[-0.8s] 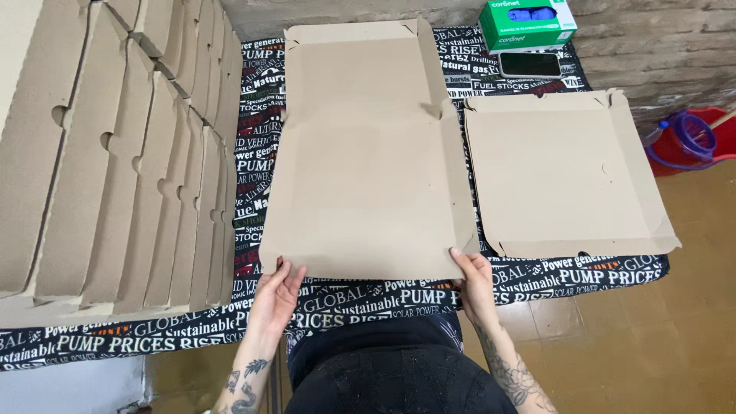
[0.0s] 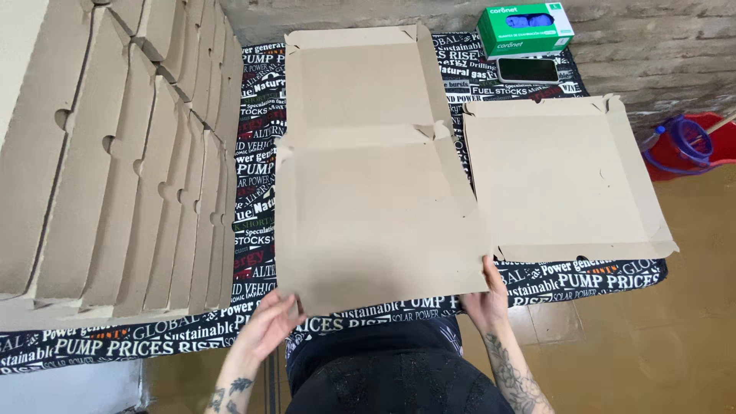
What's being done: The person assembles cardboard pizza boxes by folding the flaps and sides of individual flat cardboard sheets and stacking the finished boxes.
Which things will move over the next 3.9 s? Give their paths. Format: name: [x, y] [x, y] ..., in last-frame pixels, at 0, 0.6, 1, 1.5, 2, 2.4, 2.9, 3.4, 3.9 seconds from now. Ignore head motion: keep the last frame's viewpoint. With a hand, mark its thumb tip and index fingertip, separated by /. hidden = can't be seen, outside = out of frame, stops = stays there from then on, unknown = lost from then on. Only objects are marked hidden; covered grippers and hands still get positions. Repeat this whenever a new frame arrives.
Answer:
flat cardboard pizza box sheet: [377, 216] [373, 235] [375, 231] [374, 228] [376, 229] [375, 229] [375, 230] [365, 103] [364, 97]
left hand: [291, 302]/[293, 286] [357, 216]/[345, 180] [364, 183]/[347, 148] [342, 165]/[315, 136] [335, 178]/[323, 151] [335, 273]/[324, 237] [286, 271]/[291, 266] [285, 129]/[286, 120] [287, 128]/[278, 108]
right hand: [483, 260]/[469, 261] [442, 252]/[453, 260] [372, 174]/[381, 148] [404, 166]/[428, 134] [408, 180]/[428, 154] [425, 273]/[436, 238] [461, 277]/[459, 258] [464, 273]/[458, 268] [455, 273]/[452, 272]

